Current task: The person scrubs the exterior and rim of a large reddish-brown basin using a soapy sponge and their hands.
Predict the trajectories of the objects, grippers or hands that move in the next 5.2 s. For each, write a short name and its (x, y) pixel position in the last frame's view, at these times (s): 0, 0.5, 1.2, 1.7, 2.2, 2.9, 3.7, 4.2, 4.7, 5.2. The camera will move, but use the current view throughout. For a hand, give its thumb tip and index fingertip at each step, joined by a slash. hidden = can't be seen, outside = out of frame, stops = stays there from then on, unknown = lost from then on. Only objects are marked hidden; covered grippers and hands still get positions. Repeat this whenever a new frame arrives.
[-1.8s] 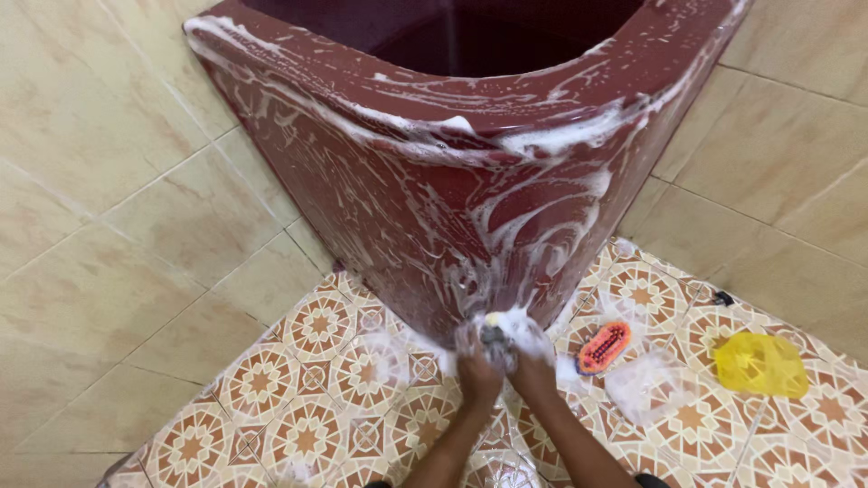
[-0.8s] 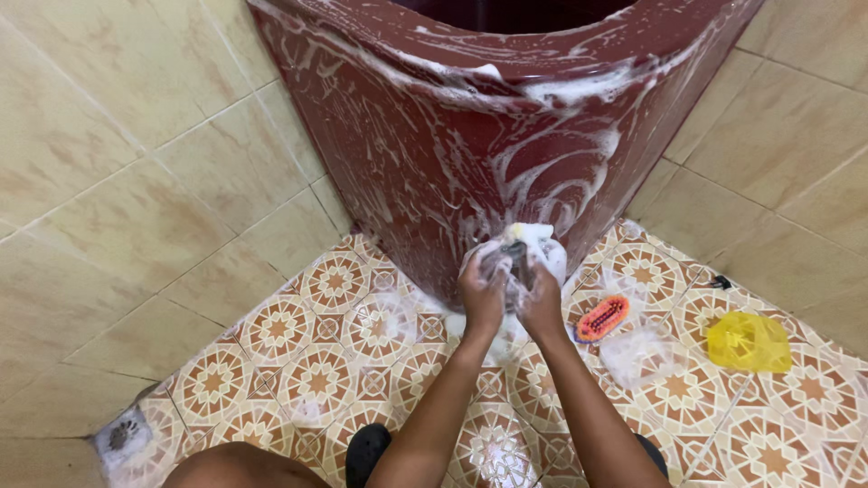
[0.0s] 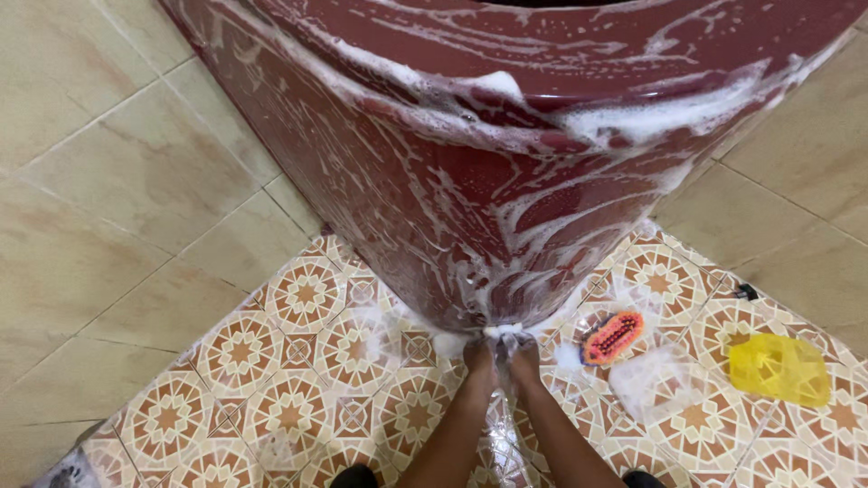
soapy yellow and green sponge: (503, 335) (506, 314) (530, 237) (557, 196) (538, 269) (481, 107) outside (295, 190) (556, 225) (688, 80)
left hand: (494, 329)/(491, 328) (494, 322)/(486, 309) (514, 309)/(498, 263) (530, 302)/(522, 242) (510, 316)/(518, 303) (466, 148)/(435, 54) (294, 121)/(262, 108) (366, 229)/(355, 222) (421, 181)/(353, 140) (640, 130)/(644, 79)
right hand: (502, 330)/(499, 334) (515, 323)/(520, 311) (512, 297)/(535, 256) (559, 236)/(571, 213) (509, 292)/(515, 270) (467, 171)/(448, 103) (140, 18)/outside (311, 210)/(275, 185) (575, 241)/(577, 187) (634, 131)/(677, 119)

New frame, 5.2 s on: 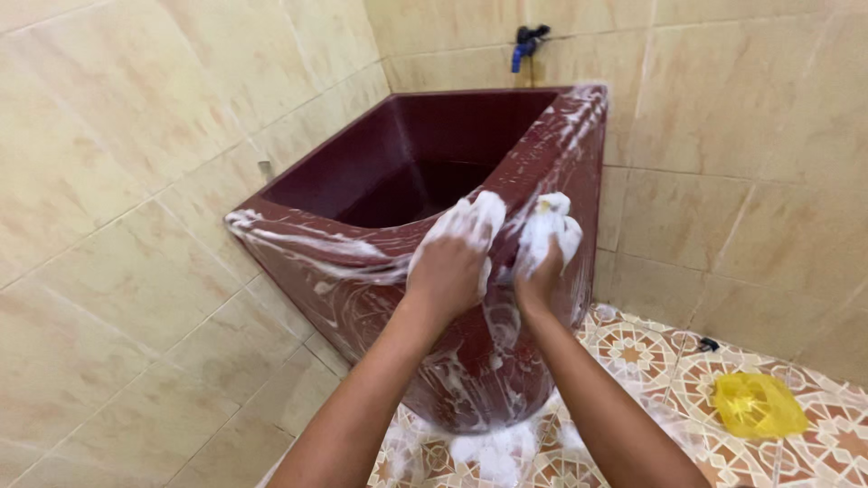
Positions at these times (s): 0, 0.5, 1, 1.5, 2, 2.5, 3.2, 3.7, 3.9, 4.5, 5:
soapy yellow and green sponge: (549, 214) (555, 203) (553, 228) (540, 190) (503, 206) (519, 194) (558, 159) (578, 209) (576, 269) (567, 319) (560, 333)
left hand: (477, 267)/(477, 240) (519, 214)/(522, 194) (532, 205)/(531, 177) (529, 206)/(535, 177) (481, 247)/(478, 225) (517, 225)/(506, 204) (544, 189)/(540, 171) (566, 180)/(556, 168) (576, 255)/(583, 228) (557, 355)/(562, 335) (537, 382)/(544, 358)
right hand: (529, 251)/(556, 237) (550, 231)/(553, 222) (548, 230)/(552, 224) (532, 209)/(536, 194) (503, 247)/(508, 231) (518, 241)/(523, 221) (558, 194)/(548, 182) (582, 228)/(582, 216) (585, 281)/(577, 269) (564, 322)/(562, 320) (565, 330)/(563, 334)

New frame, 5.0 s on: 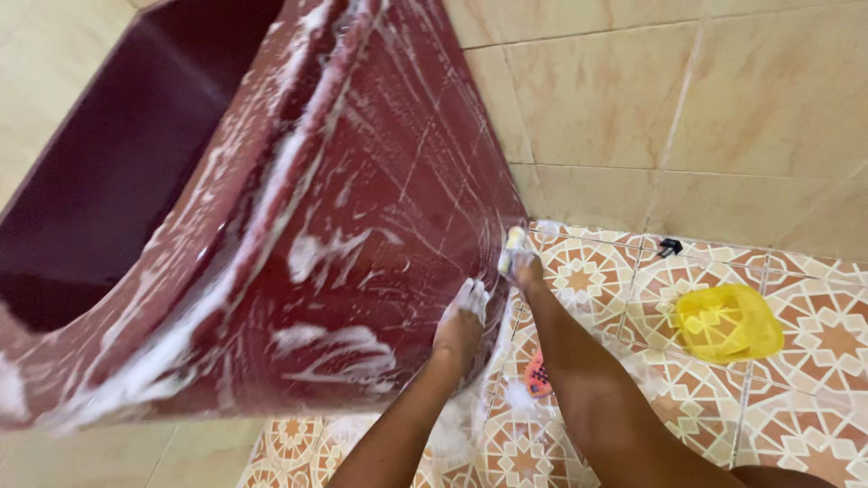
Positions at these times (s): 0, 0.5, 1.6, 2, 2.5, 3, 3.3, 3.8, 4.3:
soapy yellow and green sponge: (513, 247) (492, 277) (491, 322) (496, 326) (476, 335) (160, 384) (108, 364) (89, 403) (171, 378)
left hand: (478, 326)/(484, 295) (409, 322)/(424, 281) (460, 379)/(467, 371) (479, 383)/(483, 379) (433, 381)/(440, 363) (171, 426)/(52, 413) (125, 382)/(66, 352) (99, 364)/(41, 345) (206, 370)/(139, 360)
right hand: (517, 243)/(518, 246) (480, 265)/(490, 269) (486, 329)/(494, 300) (486, 336)/(494, 308) (473, 340)/(488, 311) (181, 383)/(104, 376) (167, 392)/(111, 369) (82, 405)/(72, 379) (186, 393)/(176, 392)

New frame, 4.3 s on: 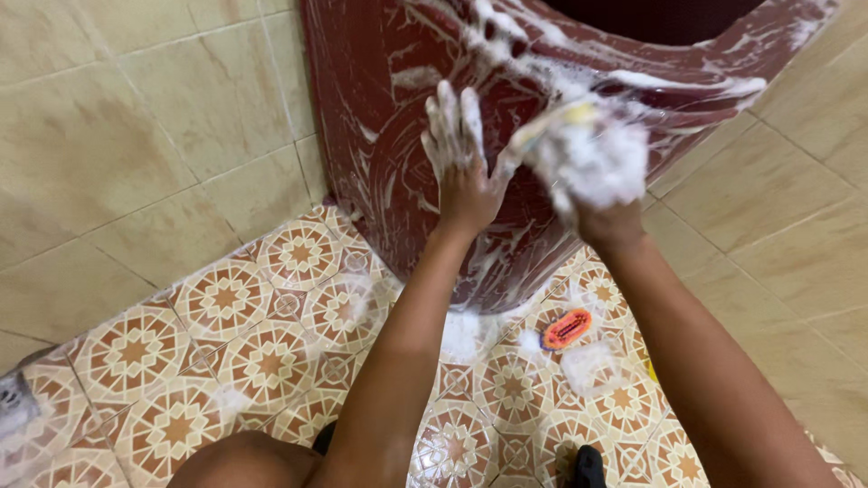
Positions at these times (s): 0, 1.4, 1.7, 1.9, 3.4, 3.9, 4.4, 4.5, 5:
soapy yellow and green sponge: (576, 129) (519, 213) (490, 271) (474, 296) (435, 108) (407, 220) (394, 253) (393, 249) (385, 167)
left hand: (515, 148)/(465, 92) (489, 207)/(481, 209) (464, 263)/(466, 262) (453, 292)/(452, 283) (438, 135)/(418, 103) (403, 223)/(399, 221) (400, 258)/(395, 248) (396, 254)/(397, 243) (393, 189)/(380, 168)
right hand: (547, 150)/(548, 143) (527, 229)/(526, 221) (501, 280)/(498, 272) (488, 309)/(493, 303) (439, 186)/(443, 144) (416, 255)/(414, 242) (391, 280)/(396, 265) (391, 278)/(403, 263) (393, 223)/(396, 183)

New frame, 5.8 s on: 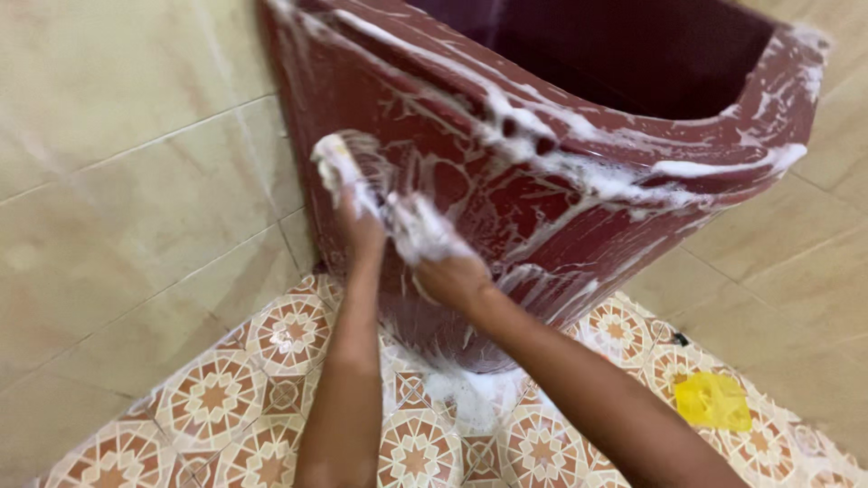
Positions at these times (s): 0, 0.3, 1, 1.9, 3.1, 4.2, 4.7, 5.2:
soapy yellow and green sponge: (334, 160) (312, 203) (345, 170) (514, 312) (834, 173) (728, 178) (705, 182) (715, 176)
left hand: (356, 186)/(351, 168) (332, 225)/(320, 208) (381, 220)/(356, 186) (514, 328)/(497, 290) (719, 199)/(761, 147) (669, 181)/(696, 162) (649, 185)/(672, 146) (572, 161)/(603, 123)
right hand: (413, 250)/(392, 207) (410, 289)/(398, 254) (455, 312)/(436, 284) (530, 354)/(556, 309) (830, 159)/(850, 146) (747, 175)/(753, 157) (714, 179)/(730, 152) (717, 174)/(735, 149)

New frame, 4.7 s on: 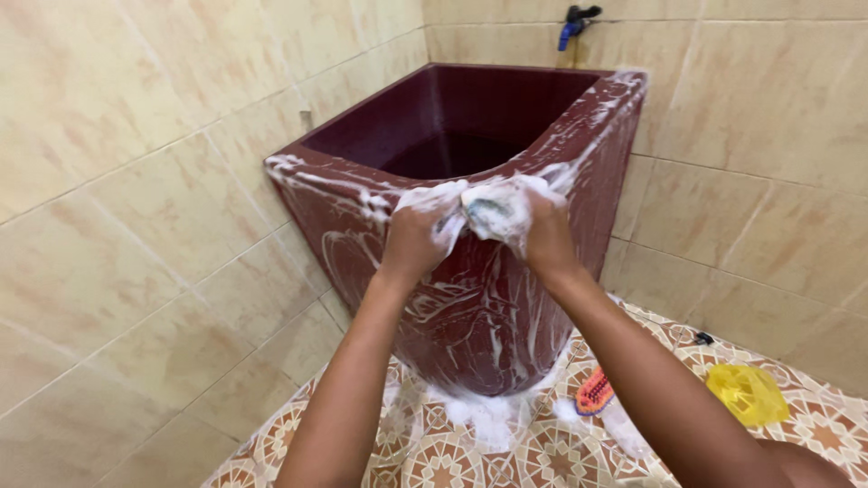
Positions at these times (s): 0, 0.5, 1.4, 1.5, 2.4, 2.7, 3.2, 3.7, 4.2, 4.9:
soapy yellow and green sponge: (488, 210) (496, 205) (461, 206) (501, 199) (593, 138) (603, 99) (598, 107) (459, 190) (281, 185) (293, 197)
left hand: (460, 221)/(462, 196) (400, 222)/(402, 199) (396, 231)/(396, 205) (403, 232)/(400, 199) (549, 180)/(547, 175) (584, 165)/(586, 152) (585, 164)/(590, 154) (427, 209)/(420, 191) (349, 237)/(324, 223) (373, 276)/(353, 278)
right hand: (494, 207)/(494, 190) (497, 203)/(500, 187) (465, 205)/(456, 200) (508, 196)/(500, 183) (577, 180)/(577, 166) (612, 108)/(602, 105) (606, 110)/(610, 110) (462, 207)/(462, 189) (291, 196)/(275, 175) (305, 212)/(297, 199)

